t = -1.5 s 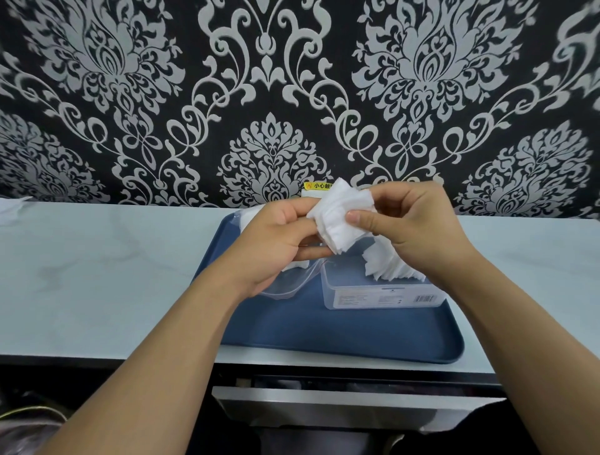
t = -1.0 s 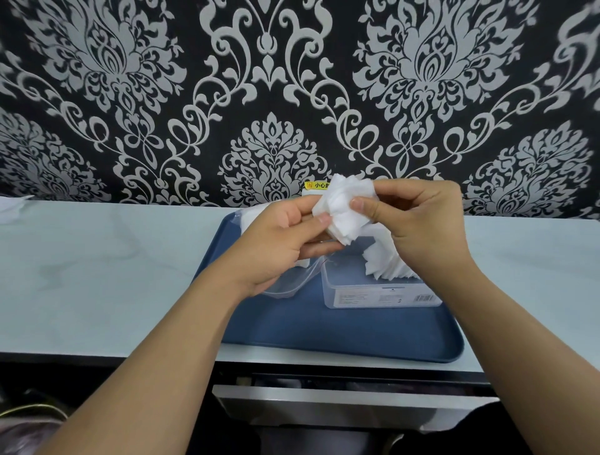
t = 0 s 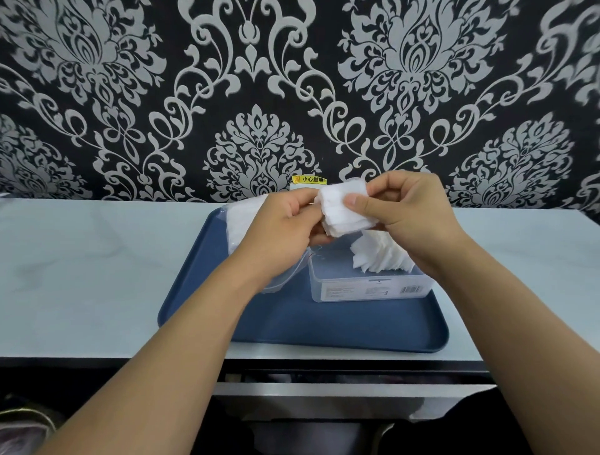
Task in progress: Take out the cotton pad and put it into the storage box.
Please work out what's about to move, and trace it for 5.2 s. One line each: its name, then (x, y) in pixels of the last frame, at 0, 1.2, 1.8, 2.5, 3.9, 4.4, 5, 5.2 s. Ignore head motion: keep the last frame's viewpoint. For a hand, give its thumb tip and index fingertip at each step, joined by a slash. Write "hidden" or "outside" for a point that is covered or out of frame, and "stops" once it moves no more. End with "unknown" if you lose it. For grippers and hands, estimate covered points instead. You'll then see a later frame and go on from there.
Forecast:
clear plastic bag of cotton pads: (244, 230) (244, 230) (251, 247) (250, 233) (245, 233) stops
stack of white cotton pads: (346, 207) (350, 264) (349, 255) (349, 255) (349, 255) (349, 255) hidden hidden
stack of white cotton pads: hidden hidden hidden hidden (313, 215) (327, 205) (339, 256) (342, 255)
left hand: (323, 205)/(343, 196) (345, 286)/(333, 284) (232, 234)/(234, 229) (256, 222)/(257, 226) (309, 198)/(298, 175) (322, 189)/(323, 190) (334, 264)/(322, 267) (333, 263)/(321, 274)
right hand: (347, 202)/(359, 202) (344, 243)/(350, 241) (275, 281)/(269, 294) (266, 248)/(263, 247) (308, 224)/(295, 204) (329, 196)/(322, 193) (333, 242)/(346, 220) (337, 233)/(347, 216)

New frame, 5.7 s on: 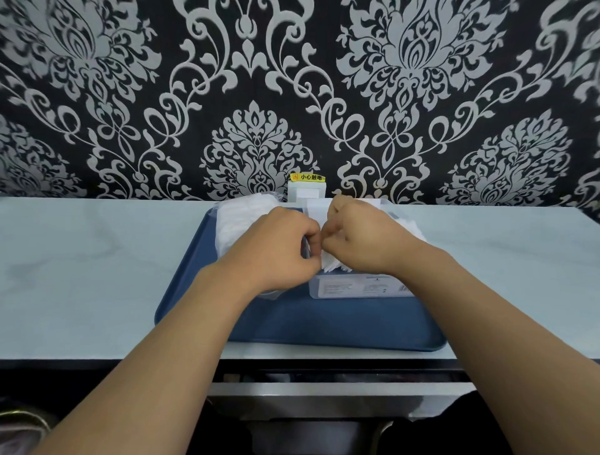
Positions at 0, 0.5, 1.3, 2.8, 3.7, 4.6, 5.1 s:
clear plastic bag of cotton pads: (242, 228) (242, 228) (238, 226) (228, 238) stops
clear plastic storage box: (366, 275) (366, 275) (366, 275) (366, 275) (366, 275) (368, 262) (359, 255)
stack of white cotton pads: (334, 258) (332, 243) (332, 243) hidden hidden hidden hidden
stack of white cotton pads: hidden hidden (248, 226) (320, 211) (328, 238) (334, 241) (335, 227)
left hand: (317, 257)/(317, 258) (245, 234)/(242, 218) (219, 207)/(229, 228) (305, 185)/(314, 187) (309, 230)/(306, 201) (328, 257)/(321, 225) (326, 253)/(317, 242)
right hand: (327, 236)/(326, 249) (260, 290)/(244, 302) (246, 245)/(238, 225) (321, 174)/(303, 205) (322, 222)/(331, 229) (344, 222)/(338, 223) (340, 256)/(327, 265)

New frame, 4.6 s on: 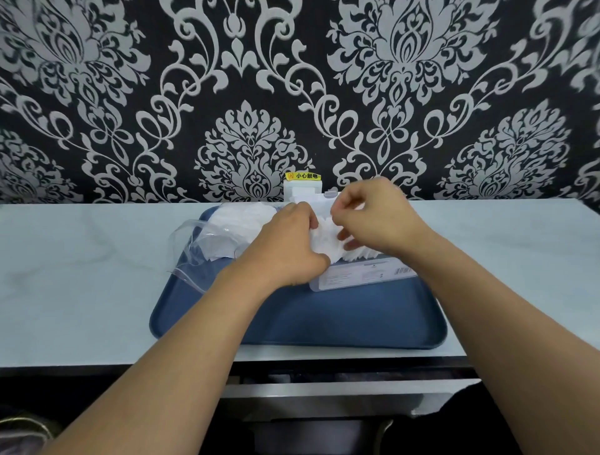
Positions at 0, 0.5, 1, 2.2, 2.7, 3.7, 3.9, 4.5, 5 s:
clear plastic bag of cotton pads: (223, 239) (223, 239) (223, 239) (234, 244) (235, 251) (239, 252) (235, 251) (241, 240) (241, 245)
clear plastic storage box: (361, 261) (351, 253) stops
stack of white cotton pads: (328, 240) (328, 225) (298, 245) (298, 245) hidden hidden hidden hidden hidden
stack of white cotton pads: hidden hidden hidden hidden hidden (245, 258) (238, 258) (269, 245) (348, 209)
left hand: (323, 256)/(316, 224) (321, 252)/(312, 241) (234, 224)/(255, 180) (207, 210)/(216, 223) (211, 232)/(216, 240) (211, 229)/(210, 239) (203, 225)/(202, 237) (188, 220)/(190, 236) (212, 168)/(197, 167)
right hand: (339, 221)/(332, 221) (336, 255)/(322, 264) (300, 213)/(276, 224) (247, 256)/(225, 219) (248, 247)/(232, 230) (252, 276)/(232, 247) (243, 264)/(232, 249) (262, 261)/(271, 246) (332, 204)/(328, 203)

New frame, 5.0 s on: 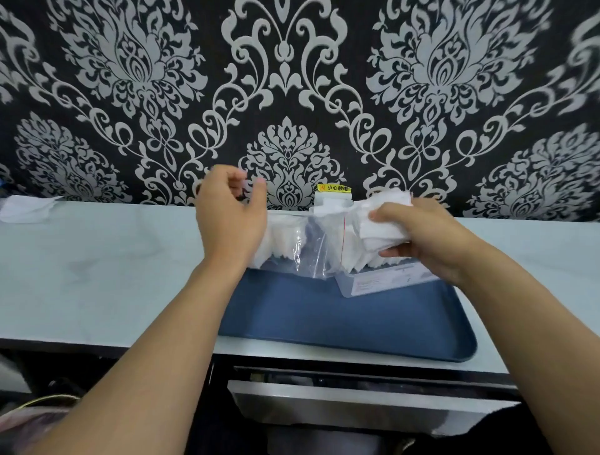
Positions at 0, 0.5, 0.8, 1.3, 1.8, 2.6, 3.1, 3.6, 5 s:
clear plastic bag of cotton pads: (292, 244) (292, 244) (292, 244) (292, 244) (292, 244) (292, 244) (292, 244) (292, 244) (268, 258)
clear plastic storage box: (384, 265) (384, 265) (384, 265) (403, 265) (392, 266) (388, 264) (389, 260) (390, 268) (390, 268)
stack of white cotton pads: (382, 220) (394, 216) (406, 213) (421, 239) (414, 248) (418, 265) (422, 267) hidden hidden
left hand: (260, 178)/(247, 176) (389, 202)/(393, 191) (388, 205)/(396, 192) (394, 267)/(392, 268) (392, 273)/(381, 274) (421, 289)/(405, 266) (416, 281)/(415, 285) (259, 195)/(250, 181) (261, 249)/(259, 227)
right hand: (368, 215)/(363, 214) (404, 168)/(373, 201) (397, 204)/(385, 212) (401, 239)/(453, 233) (407, 262)/(440, 238) (401, 257)/(437, 249) (415, 262)/(442, 251) (323, 270)/(293, 275) (309, 258)/(303, 254)

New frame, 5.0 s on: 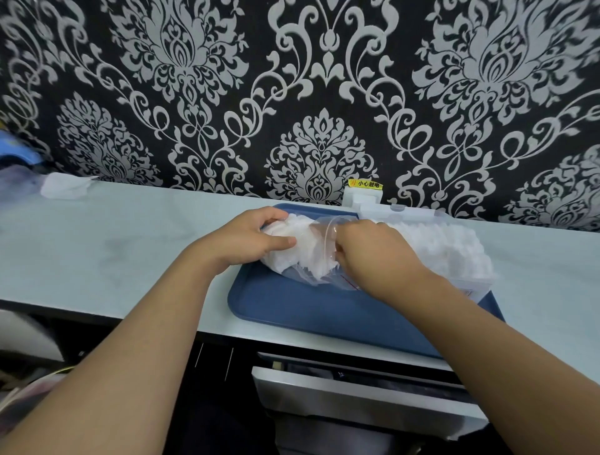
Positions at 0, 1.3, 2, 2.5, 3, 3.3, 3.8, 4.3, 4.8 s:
clear plastic bag of cotton pads: (306, 250) (305, 251) (313, 233) stops
stack of white cotton pads: (319, 253) (314, 260) (390, 207) (423, 222) (417, 213) (465, 218) (439, 261) (426, 255) hidden
left hand: (294, 241)/(291, 218) (294, 242)/(294, 218) (305, 178)/(291, 146) (434, 206)/(420, 172) (424, 217)/(404, 185) (425, 235)/(411, 186) (410, 263)/(412, 267) (408, 258)/(407, 271) (392, 201)/(389, 214)
right hand: (343, 253)/(338, 248) (333, 254)/(324, 238) (384, 212)/(376, 192) (424, 205)/(402, 201) (421, 206)/(412, 203) (463, 208)/(468, 200) (422, 262)/(437, 235) (414, 265)/(453, 204) (412, 214)/(412, 212)

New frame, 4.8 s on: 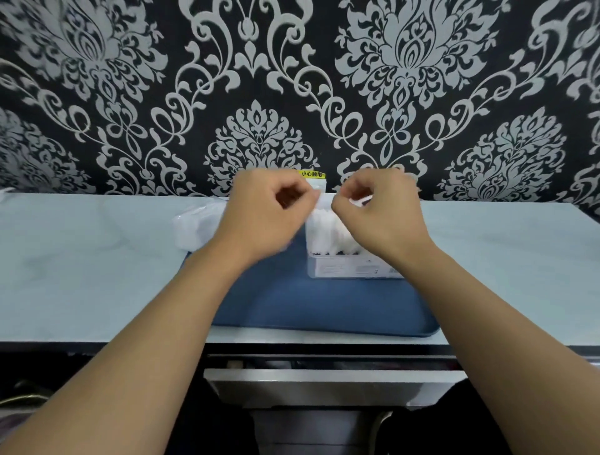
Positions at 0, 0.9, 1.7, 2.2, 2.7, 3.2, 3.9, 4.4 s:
clear plastic bag of cotton pads: (199, 225) (231, 238) (236, 244) (238, 246) (240, 236) (216, 234) stops
stack of white cotton pads: hidden hidden (252, 244) (253, 255) (304, 204) (317, 194) (333, 179) (337, 184)
left hand: (314, 189)/(312, 202) (222, 237)/(216, 230) (223, 239)/(235, 238) (227, 243)/(239, 221) (223, 227)/(211, 191) (310, 174)/(321, 161) (312, 191)/(318, 173) (322, 187)/(329, 173)
right hand: (336, 200)/(337, 198) (267, 248)/(233, 217) (256, 256)/(248, 233) (247, 274)/(249, 244) (298, 207)/(304, 181) (323, 177)/(310, 177) (369, 146)/(361, 147) (351, 171)/(346, 177)

